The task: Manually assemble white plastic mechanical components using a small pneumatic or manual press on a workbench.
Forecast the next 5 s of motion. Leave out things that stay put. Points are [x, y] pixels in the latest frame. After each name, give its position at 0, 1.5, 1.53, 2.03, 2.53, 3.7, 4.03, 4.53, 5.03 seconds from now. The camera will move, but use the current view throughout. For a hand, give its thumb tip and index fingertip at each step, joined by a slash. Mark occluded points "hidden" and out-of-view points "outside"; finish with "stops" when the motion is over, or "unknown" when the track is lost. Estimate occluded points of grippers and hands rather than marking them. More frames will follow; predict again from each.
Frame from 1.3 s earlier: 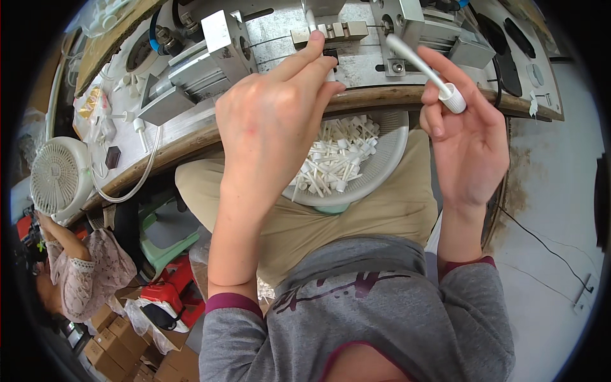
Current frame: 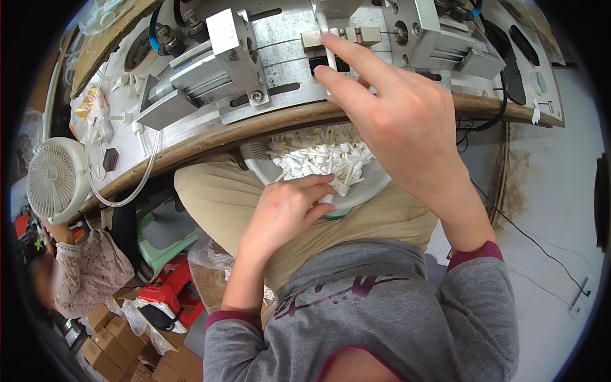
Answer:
white plastic stem with cap: [328, 48] [349, 179] [349, 183] [325, 210] [323, 222] [298, 70] [320, 42] [321, 33] hidden
white plastic stem with cap: hidden hidden hidden hidden hidden hidden outside hidden [328, 39]
left hand: [329, 209]/[327, 194] [334, 194]/[321, 157] [338, 197]/[327, 168] [306, 186]/[300, 203] [315, 191]/[310, 212] [307, 131]/[299, 94] [334, 105]/[332, 81] [340, 98]/[334, 75] [360, 118]/[348, 58]
right hand: [348, 99]/[347, 89] [347, 187]/[347, 185] [348, 190]/[347, 188] [362, 199]/[355, 192] [343, 225]/[342, 215] unknown

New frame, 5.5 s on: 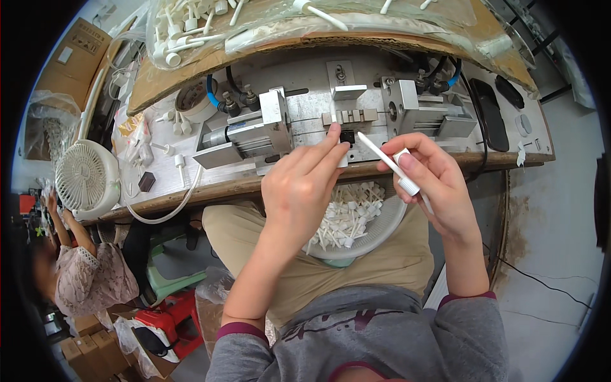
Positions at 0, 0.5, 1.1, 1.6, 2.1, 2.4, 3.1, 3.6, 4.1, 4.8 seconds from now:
white plastic stem with cap: [388, 162] [398, 150] [340, 120] hidden hidden hidden hidden hidden hidden hidden
white plastic stem with cap: [413, 177] [415, 173] [404, 164] [403, 133] [339, 113] [336, 114] hidden hidden hidden hidden
white plastic stem with cap: [320, 13] [320, 13] [320, 13] [320, 13] [329, 10] [245, 44] [302, 173] [324, 174] [343, 171] [343, 110]
bunch of white plastic stems: hidden hidden hidden hidden hidden outside [183, 10] [218, 2] [253, 1] [253, 1]
left hand: [337, 171]/[342, 145] [348, 167]/[350, 142] [345, 170]/[348, 148] [348, 131]/[348, 104] [316, 15]/[315, 2] [263, 61]/[250, 43] [311, 212]/[306, 186] [331, 217]/[329, 191] [346, 210]/[348, 186] [350, 164]/[352, 145]
right hand: [402, 154]/[386, 149] [411, 149]/[398, 136] [409, 161]/[411, 136] [398, 168]/[403, 141] [358, 164]/[357, 156] [342, 150]/[344, 132] [172, 17]/outside [204, 24]/outside outside outside

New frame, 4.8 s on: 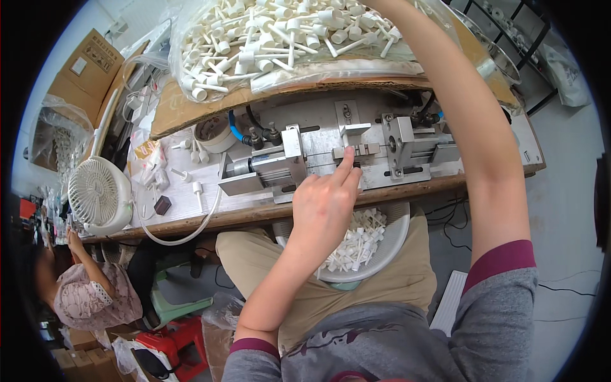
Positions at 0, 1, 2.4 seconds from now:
white plastic stem with cap: [347, 145] [371, 212] [370, 218]
left hand: [354, 192]/[355, 175] [353, 233]/[358, 222] [358, 253]/[367, 235]
right hand: outside [381, 220]/[371, 194] [377, 192]/[360, 195]

